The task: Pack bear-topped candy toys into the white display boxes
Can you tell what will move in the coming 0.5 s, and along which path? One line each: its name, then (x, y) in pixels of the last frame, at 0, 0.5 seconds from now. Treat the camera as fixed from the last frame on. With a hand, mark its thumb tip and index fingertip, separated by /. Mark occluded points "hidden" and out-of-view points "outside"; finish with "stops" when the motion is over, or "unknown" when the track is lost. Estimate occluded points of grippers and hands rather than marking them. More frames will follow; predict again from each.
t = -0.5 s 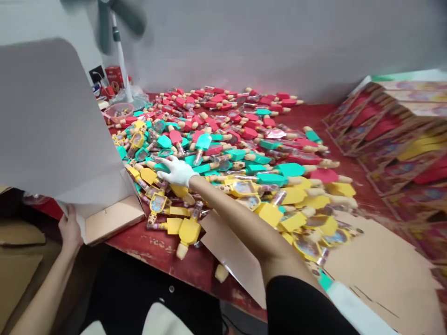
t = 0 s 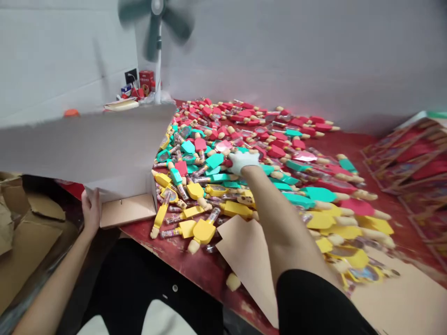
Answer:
red bear candy toy: (229, 162) (202, 231)
left hand: (95, 189)/(91, 187) (182, 250)/(191, 244)
right hand: (219, 150)/(231, 157) (196, 241)/(188, 227)

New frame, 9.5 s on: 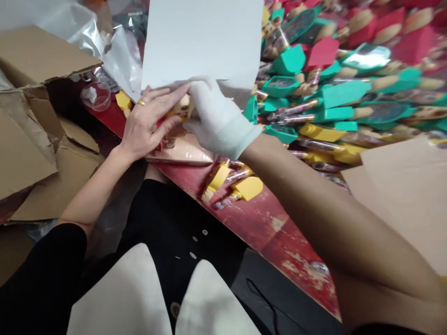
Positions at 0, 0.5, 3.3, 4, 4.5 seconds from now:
yellow bear candy toy: (183, 107) (182, 116) (174, 126) stops
yellow bear candy toy: (218, 179) (217, 185) (172, 142) stops
left hand: (178, 129)/(188, 93) (188, 127)/(194, 105) (163, 101)/(162, 63) (147, 86)/(132, 49) (272, 191)/(271, 172)
right hand: (179, 128)/(174, 97) (220, 177)/(212, 182) (187, 122)/(214, 106) (261, 107)/(271, 118) (341, 169)/(339, 162)

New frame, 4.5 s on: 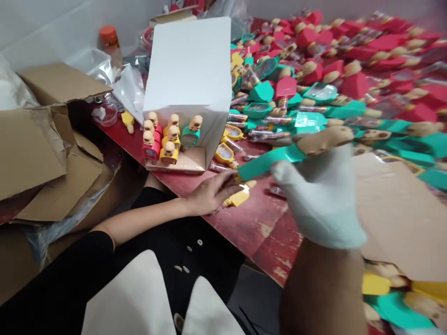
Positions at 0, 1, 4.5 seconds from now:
green bear candy toy: (272, 160) hidden (179, 130)
left hand: (248, 189)/(249, 176) (217, 146)/(225, 116) (206, 186)/(212, 163)
right hand: (280, 164)/(282, 160) (274, 116)/(281, 128) (338, 104)/(342, 89)

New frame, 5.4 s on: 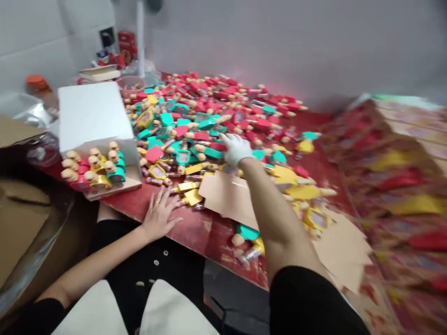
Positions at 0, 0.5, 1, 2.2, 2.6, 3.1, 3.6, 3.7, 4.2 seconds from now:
white display box with printed lid: (98, 135) (98, 135) (98, 135) (98, 135) (98, 135) (114, 141) (123, 156) (124, 154) (116, 149)
red bear candy toy: (220, 147) (164, 179) (135, 169) hidden (141, 162) stops
red bear candy toy: hidden hidden hidden hidden hidden (171, 172) (155, 174) (150, 174) (144, 192)
left hand: (181, 218)/(179, 195) (150, 201)/(146, 184) (148, 207)/(150, 193) (137, 173)/(146, 156) (147, 176)/(154, 156) (150, 160)/(144, 120) (148, 151)/(143, 134) (147, 151)/(142, 132) (158, 193)/(155, 179)
right hand: (227, 153)/(226, 143) (168, 182)/(173, 174) (128, 161)/(135, 159) unknown

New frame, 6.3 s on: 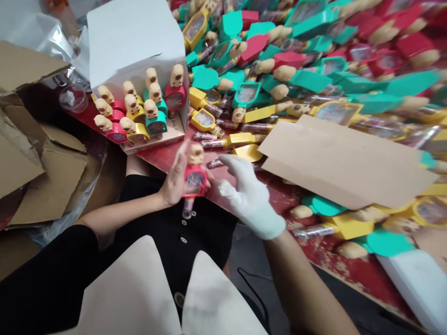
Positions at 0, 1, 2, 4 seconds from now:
white display box with printed lid: (138, 74) (138, 74) (138, 74) (149, 137)
red bear candy toy: hidden (189, 102) (176, 109) hidden
right hand: (208, 184)/(204, 171) (187, 111)/(195, 99) (220, 122)/(223, 105) (190, 160)/(191, 153)

